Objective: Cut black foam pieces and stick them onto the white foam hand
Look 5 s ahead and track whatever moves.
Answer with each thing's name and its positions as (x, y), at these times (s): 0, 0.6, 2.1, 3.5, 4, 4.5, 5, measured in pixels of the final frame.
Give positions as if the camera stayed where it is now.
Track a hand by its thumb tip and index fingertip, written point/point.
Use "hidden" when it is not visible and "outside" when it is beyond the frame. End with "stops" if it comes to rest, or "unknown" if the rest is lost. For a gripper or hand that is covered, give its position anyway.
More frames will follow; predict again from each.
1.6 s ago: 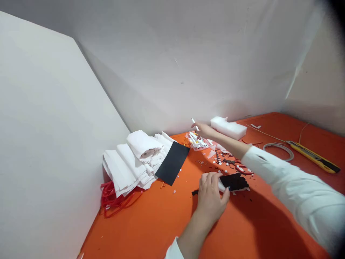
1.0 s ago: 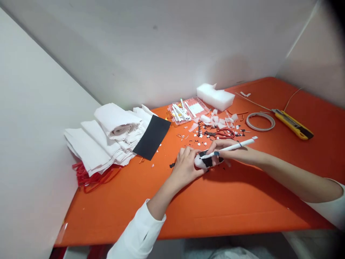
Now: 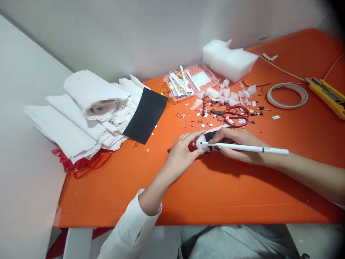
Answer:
white marker pen with blue tip: (244, 147) (253, 147) (235, 133) (226, 130) stops
white marker cap: (277, 151) (282, 148) (207, 149) (191, 138) stops
left hand: (203, 151)/(206, 132) (204, 151)/(207, 131) (210, 153)/(208, 154) (192, 140)/(193, 147) (191, 141)/(192, 149) stops
right hand: (219, 150)/(213, 147) (220, 147)/(213, 148) (218, 141)/(224, 143) (210, 138)/(215, 140) (210, 139)/(214, 140) stops

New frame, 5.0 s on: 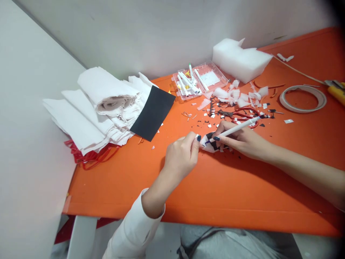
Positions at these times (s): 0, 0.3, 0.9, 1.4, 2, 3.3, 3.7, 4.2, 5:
white marker pen with blue tip: (233, 130) (234, 130) (270, 109) (261, 120) (248, 141) stops
white foam hand with black pieces: (211, 142) (211, 142) (211, 142) (221, 140) (216, 144) stops
white marker cap: (197, 137) (196, 137) (192, 129) hidden hidden hidden hidden hidden hidden
left hand: (197, 140)/(196, 148) (197, 140)/(196, 148) (192, 133)/(196, 130) (207, 148)/(200, 136) (209, 153)/(207, 143) stops
right hand: (216, 139)/(219, 140) (215, 138)/(219, 140) (244, 110)/(245, 109) (232, 125)/(234, 127) (223, 147)/(227, 147) (222, 147)/(227, 148) stops

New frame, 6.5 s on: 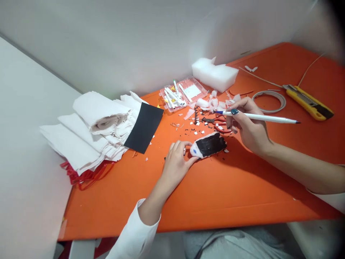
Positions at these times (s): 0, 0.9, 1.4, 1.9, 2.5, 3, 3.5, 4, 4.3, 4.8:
white marker pen with blue tip: (256, 117) (234, 136) (235, 134) (234, 133) (230, 149) (230, 147) (230, 147) (233, 147) stops
white marker cap: hidden (183, 151) (186, 158) (187, 157) stops
left hand: (197, 156)/(192, 148) (193, 149)/(192, 154) (196, 155)/(193, 162) (198, 157)/(198, 157) (193, 154)/(195, 155) stops
right hand: (230, 113)/(232, 113) (213, 138)/(213, 137) (214, 138)/(213, 136) (212, 137)/(211, 136) (208, 148)/(206, 146) (209, 149)/(206, 147) (209, 148)/(207, 147) (212, 150)/(208, 149) (211, 150)/(208, 149) (212, 151)/(211, 152)

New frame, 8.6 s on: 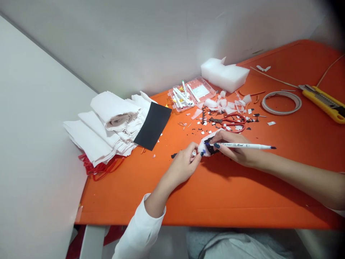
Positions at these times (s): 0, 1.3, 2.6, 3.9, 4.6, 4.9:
white marker pen with blue tip: (243, 146) (241, 144) (238, 141) (243, 172) (258, 169) (241, 160)
white foam hand with black pieces: (210, 144) (211, 143) (210, 143) (212, 142) (212, 139) (205, 138)
white marker cap: (194, 153) (194, 153) (192, 152) (191, 151) (189, 148) (184, 148)
left hand: (201, 155)/(201, 156) (201, 154)/(201, 156) (200, 152)/(201, 153) (198, 151)/(200, 155) (196, 148)/(199, 150) (190, 147)/(194, 147)
right hand: (217, 146)/(214, 148) (217, 147)/(216, 150) (217, 148)/(219, 153) (214, 158)/(213, 161) (221, 157)/(218, 158) (219, 151)/(212, 153)

